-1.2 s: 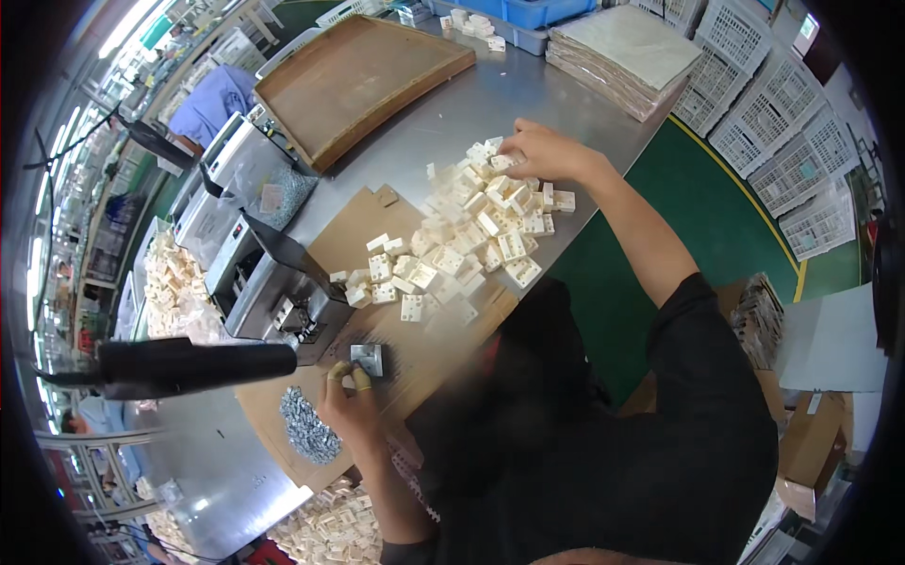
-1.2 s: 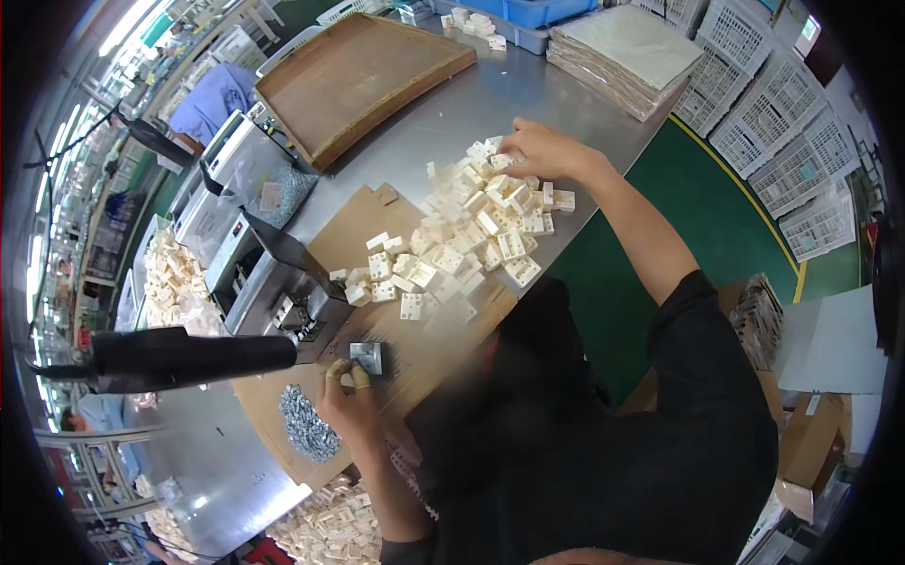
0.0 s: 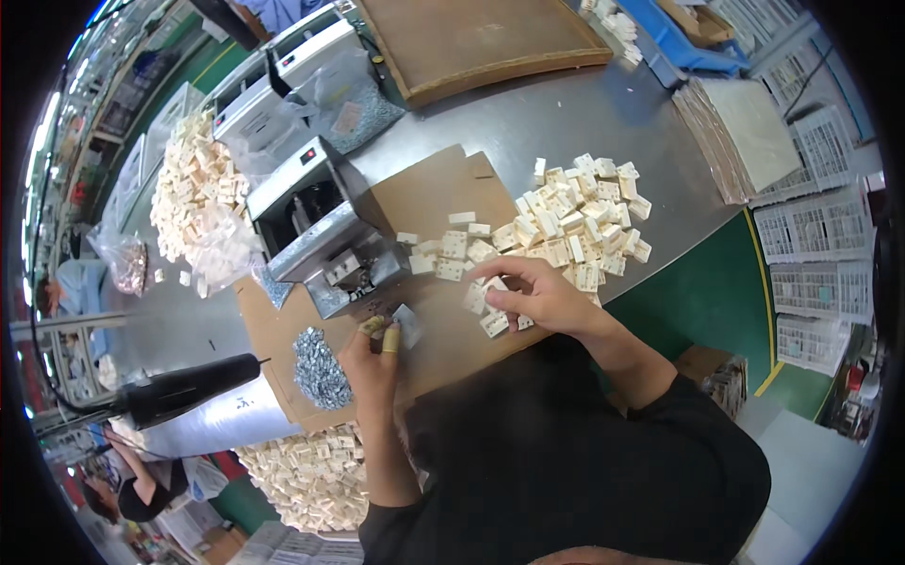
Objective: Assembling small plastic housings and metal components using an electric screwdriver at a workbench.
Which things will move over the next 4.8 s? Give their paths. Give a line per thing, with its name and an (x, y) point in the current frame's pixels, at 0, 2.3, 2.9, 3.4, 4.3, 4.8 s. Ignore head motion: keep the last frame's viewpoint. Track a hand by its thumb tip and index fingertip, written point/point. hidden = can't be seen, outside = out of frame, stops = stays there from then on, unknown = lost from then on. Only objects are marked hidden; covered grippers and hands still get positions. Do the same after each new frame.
cream plastic housing: (491, 291) (399, 330) stops
left hand: (393, 327)/(383, 322) (413, 330)/(380, 296) (404, 401)/(385, 388) (438, 407)/(422, 404) (420, 407)/(411, 401) (470, 381)/(464, 368)

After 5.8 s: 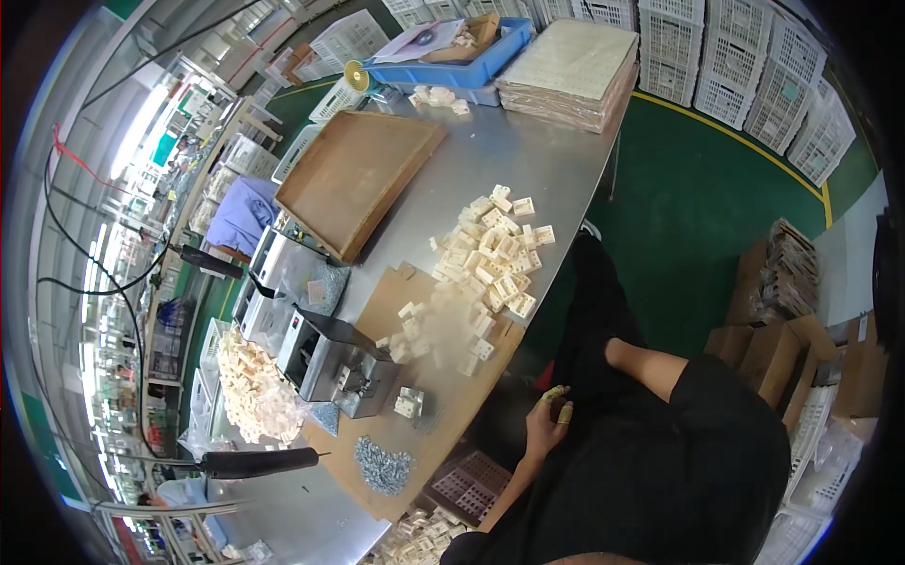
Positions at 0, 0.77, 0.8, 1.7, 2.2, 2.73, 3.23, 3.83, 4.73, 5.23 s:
white and blue earbud case: hidden (550, 381) (543, 382) (517, 391) hidden hidden hidden hidden (426, 452) (427, 451)
white wireless earbud: hidden hidden hidden hidden hidden hidden hidden hidden (444, 426) (436, 452)
left hand: (567, 402)/(562, 386) (544, 375)/(531, 362) (539, 376)/(527, 365) (492, 391)/(504, 374) (491, 399)/(476, 367) (444, 417)/(429, 391) (427, 423)/(419, 398) (405, 441)/(405, 416) (393, 477)/(391, 427) (408, 485)/(408, 422)
right hand: (577, 355)/(572, 347) (541, 388)/(541, 363) (537, 391)/(536, 366) (521, 406)/(510, 377) (499, 409)/(485, 399) outside/(354, 564) outside outside (453, 414)/(449, 412) (452, 452)/(445, 443)

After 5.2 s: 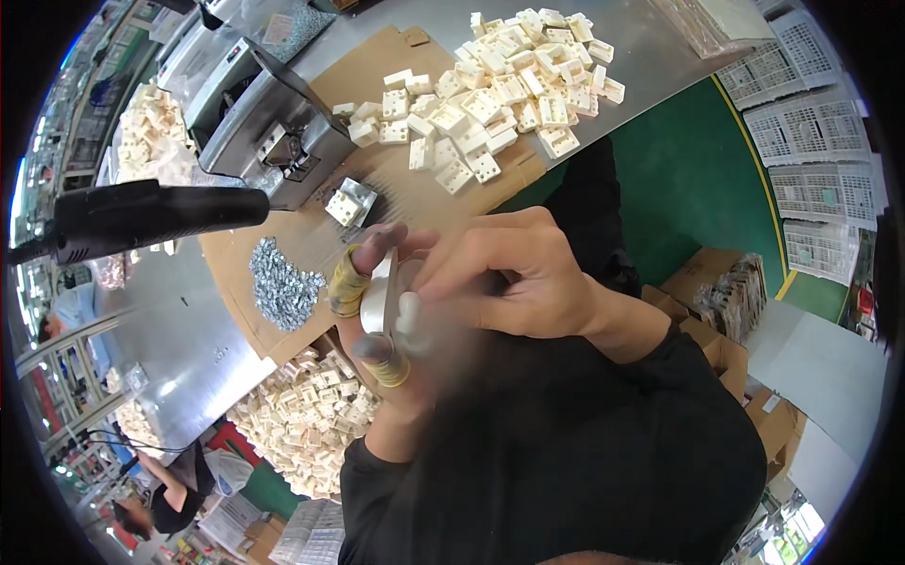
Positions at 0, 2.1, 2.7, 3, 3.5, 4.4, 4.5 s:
white and blue earbud case: (396, 304) (342, 331) (348, 364) (360, 370) (334, 338) (342, 325) (343, 326)
white wireless earbud: (409, 308) (328, 351) (330, 355) (331, 357) (332, 361) (327, 338) (328, 337)
left hand: (357, 372)/(366, 238) (250, 357)/(277, 279) (368, 448)/(295, 355) (417, 423)/(330, 359) (265, 404)/(251, 328) (258, 341)/(270, 284) (261, 341)/(276, 281)

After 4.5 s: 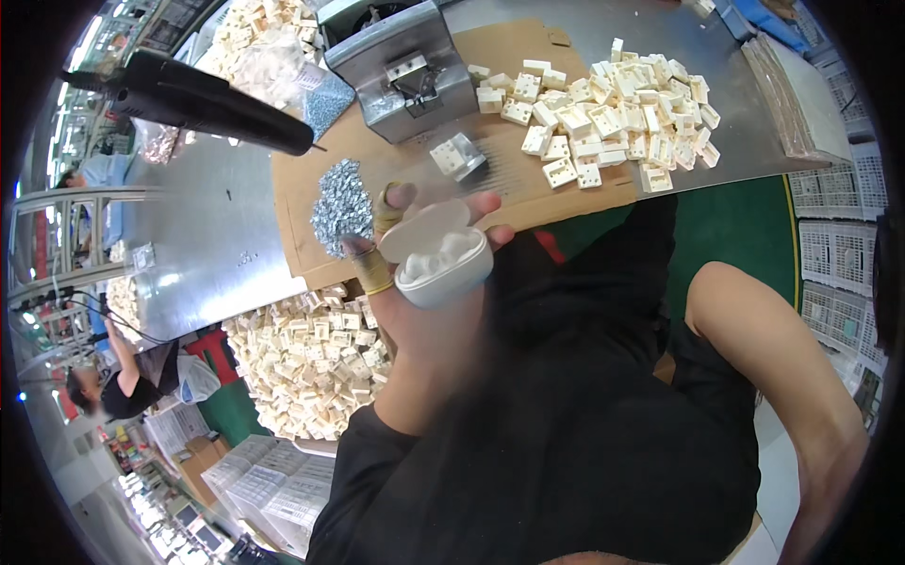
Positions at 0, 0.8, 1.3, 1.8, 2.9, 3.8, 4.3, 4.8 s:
white and blue earbud case: (438, 260) (445, 261) (457, 261) (470, 261) (456, 241) (480, 246) stops
white wireless earbud: (417, 266) (425, 267) (438, 265) (450, 266) hidden hidden hidden hidden
white wireless earbud: (455, 246) (462, 249) (476, 248) (487, 250) hidden hidden hidden hidden
left hand: (337, 245)/(390, 189) (349, 242)/(405, 190) (357, 237)/(417, 190) (368, 237)/(434, 192) (363, 231)/(424, 186) (393, 233)/(449, 194) (419, 245)/(474, 207) (449, 247)/(496, 204)
right hand: (810, 483)/(813, 483) (806, 486)/(808, 483) (805, 486)/(805, 480) (797, 491)/(796, 483) (495, 280)/(472, 254) (505, 263)/(469, 211) (502, 266)/(466, 223) (505, 255)/(471, 215)

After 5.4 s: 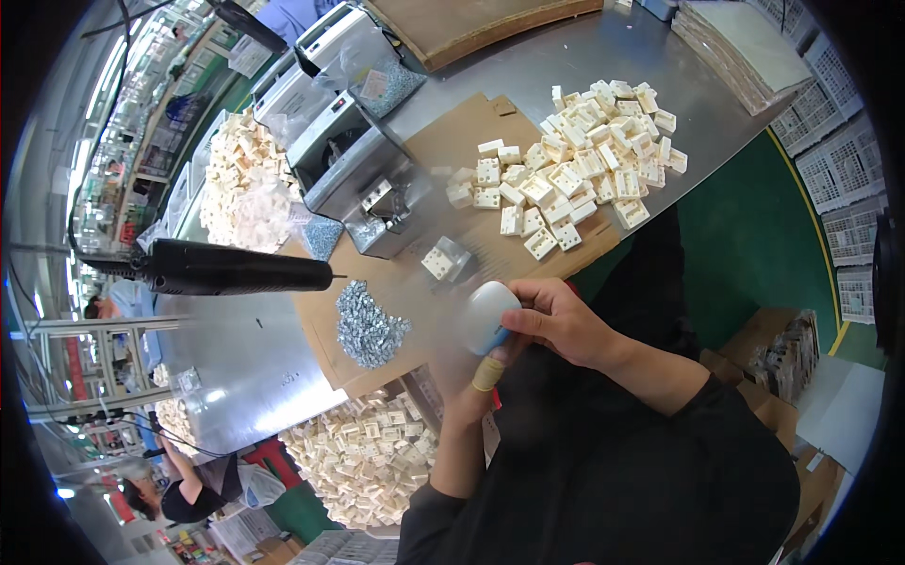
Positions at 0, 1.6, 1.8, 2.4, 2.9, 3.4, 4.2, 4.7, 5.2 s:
white and blue earbud case: (488, 316) (663, 316) (666, 313) (676, 301) (682, 322) (667, 325) hidden hidden hidden
left hand: (503, 355)/(448, 291) (626, 337)/(626, 310) (636, 335)/(633, 313) (647, 330)/(627, 317) (648, 326)/(636, 307) (648, 317)/(638, 304) (661, 333)/(652, 320) (635, 353)/(627, 339) (403, 326)/(396, 317)
right hand: (505, 317)/(482, 313) (669, 300)/(646, 302) (674, 295)/(653, 299) (691, 281)/(669, 280) (697, 302)/(675, 301) (676, 310)/(658, 307) (631, 322)/(628, 308) (651, 329)/(648, 317) (617, 301)/(611, 304)

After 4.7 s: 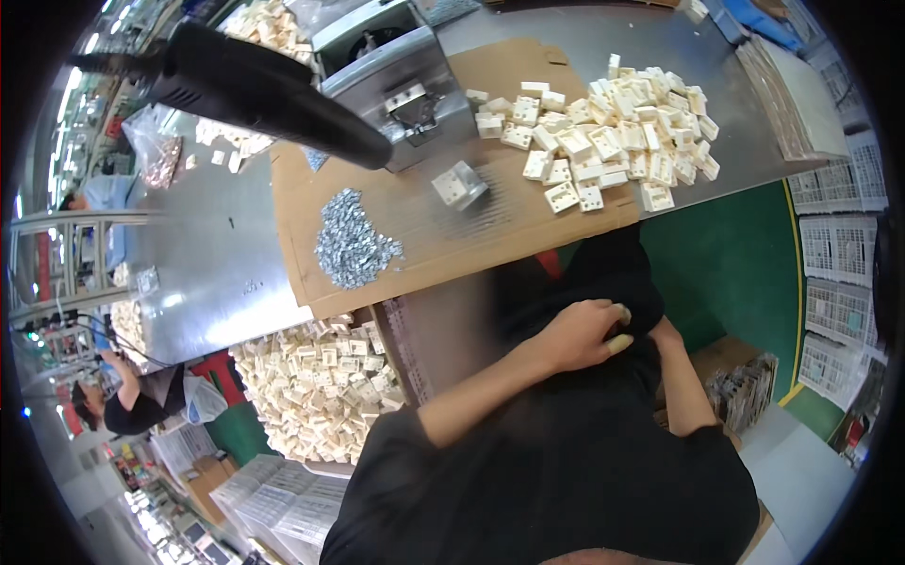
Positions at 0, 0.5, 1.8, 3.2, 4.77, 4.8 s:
black electric screwdriver: (269, 96) (269, 96) (269, 96) (491, 1) (494, 61) (495, 61)
left hand: (625, 336)/(619, 320) (397, 244)/(392, 233) (476, 202)/(442, 161) (482, 198)/(453, 173) stops
right hand: (634, 320)/(633, 308) (627, 279)/(618, 281) (385, 98)/(376, 24) outside/(446, 31) (526, 71)/(471, 9) (528, 72)/(471, 10)

